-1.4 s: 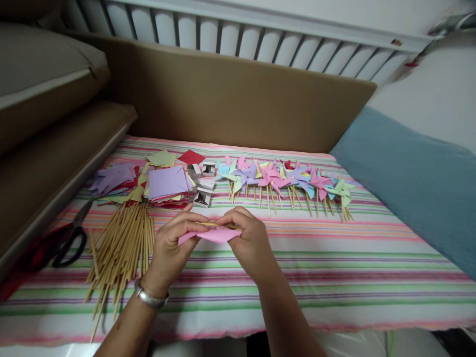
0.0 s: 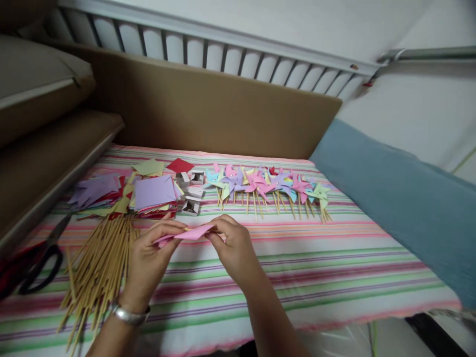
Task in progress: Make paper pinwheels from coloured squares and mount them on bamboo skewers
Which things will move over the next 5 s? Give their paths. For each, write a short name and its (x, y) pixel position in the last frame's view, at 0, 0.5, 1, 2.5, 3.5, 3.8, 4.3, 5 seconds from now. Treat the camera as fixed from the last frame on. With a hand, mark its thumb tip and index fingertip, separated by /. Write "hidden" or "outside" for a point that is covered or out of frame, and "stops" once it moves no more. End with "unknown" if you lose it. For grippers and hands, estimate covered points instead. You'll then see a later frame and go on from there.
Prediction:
pink paper pinwheel on a bamboo skewer: (190, 233) (184, 224) (184, 216) (179, 236) (166, 283) (160, 290) (167, 256) (162, 221)
left hand: (183, 234)/(185, 233) (182, 227)/(177, 214) (182, 228)/(185, 230) (175, 238)/(173, 237) (162, 286)/(163, 273) (160, 289)/(160, 284) (159, 252)/(161, 242) (172, 230)/(169, 229)
right hand: (213, 233)/(199, 230) (210, 234)/(208, 236) (205, 234)/(206, 235) (213, 234)/(208, 238) (203, 251)/(198, 258) (197, 255)/(192, 261) (204, 244)/(201, 249) (182, 240)/(186, 241)

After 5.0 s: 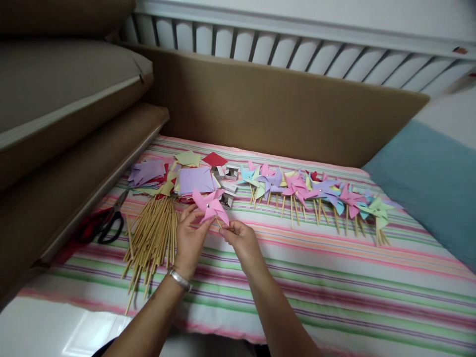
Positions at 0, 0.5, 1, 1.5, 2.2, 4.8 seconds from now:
pink paper pinwheel on a bamboo skewer: (208, 206) (223, 199) (262, 192) (256, 186) (253, 189) (253, 189)
left hand: (212, 217)/(210, 215) (212, 215)/(209, 211) (210, 217)/(208, 211) (204, 213)/(202, 207) (186, 261)/(187, 251) unknown
right hand: (220, 228)/(223, 230) (235, 220)/(236, 223) (264, 213)/(263, 213) (255, 205)/(255, 205) (251, 230)/(249, 223) (232, 245)/(227, 245)

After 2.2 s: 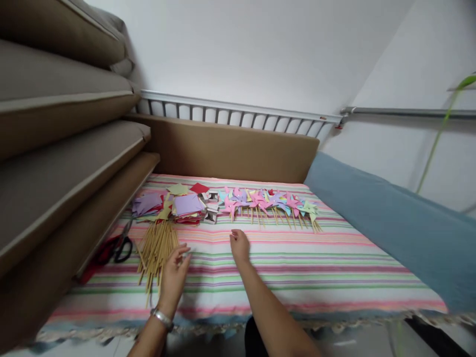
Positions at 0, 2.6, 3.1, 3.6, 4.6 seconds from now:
lilac paper square with corner slits: (187, 204) hidden (189, 202) (189, 205) (225, 241)
right hand: (232, 235)/(231, 231) (220, 246)/(217, 247) (219, 247)/(215, 247) (221, 247)/(218, 247) (235, 242)/(231, 237)

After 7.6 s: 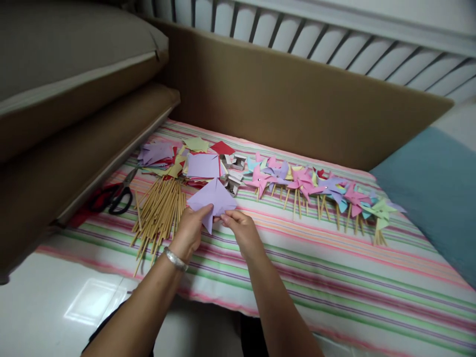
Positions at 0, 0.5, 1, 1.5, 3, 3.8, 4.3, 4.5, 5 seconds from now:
lilac paper square with corner slits: (213, 202) (220, 203) (223, 205) (219, 205) (231, 208) (209, 201) (216, 203) (220, 205) (223, 206)
left hand: (217, 203)/(214, 199) (222, 204)/(219, 203) (226, 207)/(225, 206) (224, 208)/(219, 208) (232, 212)/(230, 212) (211, 202)/(208, 198) (220, 206)/(218, 207) (224, 207)/(222, 208) (227, 209)/(225, 208)
right hand: (222, 213)/(217, 216) (224, 212)/(221, 216) (226, 211)/(224, 217) (234, 210)/(233, 213) (234, 209)/(239, 200) (220, 218)/(212, 214) (222, 212)/(221, 216) (224, 210)/(224, 216) (226, 209)/(226, 217)

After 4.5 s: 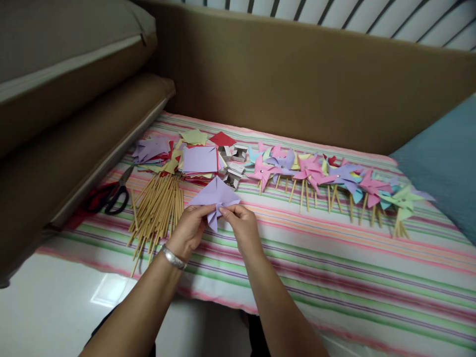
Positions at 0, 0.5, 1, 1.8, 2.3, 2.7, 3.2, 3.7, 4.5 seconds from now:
lilac paper square with corner slits: (216, 202) (219, 203) (222, 213) (238, 206) (226, 206) (204, 197) (211, 200) (221, 203) (221, 206)
left hand: (219, 205)/(218, 206) (223, 207)/(220, 205) (225, 217)/(220, 220) (233, 210)/(233, 209) (225, 207)/(223, 203) (204, 197)/(203, 190) (212, 201)/(209, 197) (222, 205)/(221, 202) (224, 207)/(219, 205)
right hand: (220, 208)/(220, 214) (223, 206)/(223, 214) (236, 212)/(239, 197) (241, 205)/(249, 192) (230, 205)/(239, 193) (224, 216)/(217, 202) (217, 214)/(214, 213) (224, 207)/(224, 214) (224, 208)/(225, 218)

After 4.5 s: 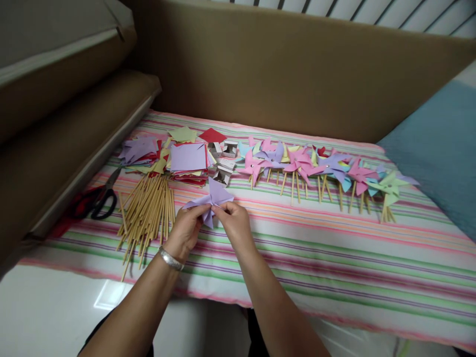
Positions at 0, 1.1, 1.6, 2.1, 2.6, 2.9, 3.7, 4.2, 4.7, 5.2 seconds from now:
lilac paper square with corner slits: (210, 203) (225, 220) (230, 206) (222, 203) (201, 197) (194, 196) (200, 199) (201, 200) (205, 202) (205, 207)
left hand: (213, 205)/(208, 202) (227, 222)/(224, 219) (224, 208)/(224, 208) (219, 205)/(217, 205) (201, 196)/(198, 193) (194, 194)/(191, 189) (201, 198)/(198, 195) (203, 198)/(200, 195) (205, 198)/(203, 195) (204, 203)/(205, 202)
right hand: (214, 205)/(215, 215) (225, 219)/(228, 192) (230, 205)/(240, 186) (224, 201)/(238, 187) (224, 200)/(230, 188) (215, 212)/(208, 201) (210, 214)/(204, 211) (209, 211)/(205, 211) (218, 203)/(216, 203) (224, 212)/(220, 204)

